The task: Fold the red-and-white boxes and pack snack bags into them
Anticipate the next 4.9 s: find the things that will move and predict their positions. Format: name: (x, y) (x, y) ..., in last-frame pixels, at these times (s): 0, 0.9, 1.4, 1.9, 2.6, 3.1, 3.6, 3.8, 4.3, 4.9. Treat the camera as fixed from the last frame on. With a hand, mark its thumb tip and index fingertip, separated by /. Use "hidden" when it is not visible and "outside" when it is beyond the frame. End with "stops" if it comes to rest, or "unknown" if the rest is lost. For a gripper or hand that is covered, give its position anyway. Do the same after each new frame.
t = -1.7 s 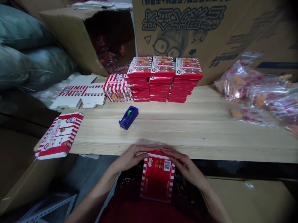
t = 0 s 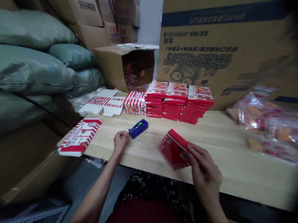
red-and-white snack box: (175, 150) (171, 153) (166, 164) (158, 148) (165, 147) (160, 149) (156, 151) (160, 151) (162, 153) (163, 152)
clear plastic snack bag: (270, 149) (270, 149) (270, 149) (270, 149) (223, 149) (160, 151) (117, 159) (125, 161) (129, 157) (127, 151)
right hand: (190, 156)/(187, 147) (188, 156)/(187, 143) (187, 155)/(182, 144) (229, 140)/(229, 136) (235, 165)/(230, 158) (191, 168)/(193, 151) (159, 164)/(148, 141) (159, 164)/(151, 140) (160, 166)/(151, 142) (160, 164)/(154, 140)

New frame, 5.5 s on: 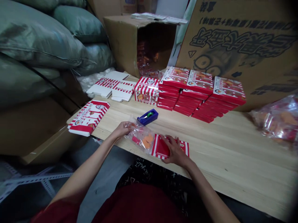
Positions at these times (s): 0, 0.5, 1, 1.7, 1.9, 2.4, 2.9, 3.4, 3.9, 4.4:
red-and-white snack box: (170, 149) (169, 151) (169, 153) (174, 155) (177, 154) (188, 149) (191, 158) (191, 162) stops
clear plastic snack bag: (141, 136) (139, 138) (144, 144) (160, 142) (169, 143) (194, 146) (199, 153) (199, 162) stops
left hand: (136, 131)/(137, 127) (134, 132)/(134, 130) (143, 140)/(143, 138) (151, 134)/(153, 129) (156, 137)/(161, 133) (180, 156)/(184, 135) (182, 150)/(179, 130) (184, 155)/(183, 142) (181, 149)/(186, 140) (178, 144)/(179, 137)
right hand: (164, 159)/(161, 135) (161, 161)/(159, 138) (162, 163)/(159, 140) (162, 162)/(174, 141) (163, 160)/(178, 141) (169, 153)/(208, 151) (209, 155)/(206, 155) (203, 162)/(203, 161) (216, 163)/(206, 157) (207, 163)/(204, 156)

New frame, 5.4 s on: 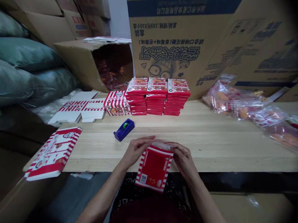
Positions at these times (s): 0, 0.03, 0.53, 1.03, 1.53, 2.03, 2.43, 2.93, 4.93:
red-and-white snack box: (155, 167) (155, 170) (158, 200) (159, 196) (160, 197) (159, 200) (160, 200) (164, 172) (160, 149)
left hand: (151, 145)/(156, 141) (151, 144)/(155, 140) (151, 165)/(153, 160) (153, 162)/(154, 164) (156, 161)/(158, 163) (151, 166)/(158, 166) (151, 171)/(158, 164) (150, 170)/(163, 163) (121, 131)/(117, 134)
right hand: (171, 148)/(169, 144) (171, 148)/(168, 143) (166, 166)/(161, 161) (165, 164)/(165, 166) (162, 162)/(158, 162) (166, 168)/(157, 162) (169, 176)/(161, 166) (168, 171)/(163, 153) (175, 153)/(170, 146)

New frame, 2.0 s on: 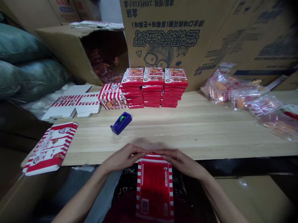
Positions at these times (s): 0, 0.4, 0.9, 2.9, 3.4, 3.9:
red-and-white snack box: (155, 187) (156, 187) (160, 161) (156, 140) (154, 139) (151, 139)
left hand: (147, 156)/(154, 156) (148, 161)/(154, 154) (146, 160)/(159, 154) (117, 124)/(114, 127) (112, 130)/(111, 132) (152, 136)/(141, 125)
right hand: (162, 157)/(154, 153) (165, 165)/(158, 156) (164, 161)/(160, 144) (171, 144)/(166, 137) (165, 144)/(159, 138) (161, 142)/(155, 139)

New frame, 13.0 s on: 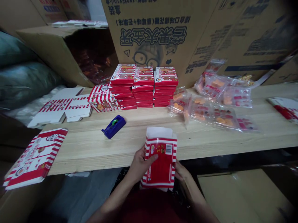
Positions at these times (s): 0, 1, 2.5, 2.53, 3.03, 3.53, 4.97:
red-and-white snack box: (159, 161) (162, 161) (154, 177) (154, 176) (154, 174) (155, 181) (156, 183)
left hand: (159, 155)/(157, 149) (147, 150)/(143, 137) (143, 150)/(146, 151) (143, 149)/(146, 149) (145, 146)/(148, 140) (145, 153)/(150, 151) unknown
right hand: (171, 166)/(161, 157) (163, 158)/(165, 152) (164, 150)/(167, 153) (164, 149)/(167, 152) (164, 149)/(161, 142) (165, 154)/(161, 153) (162, 156)/(159, 157)

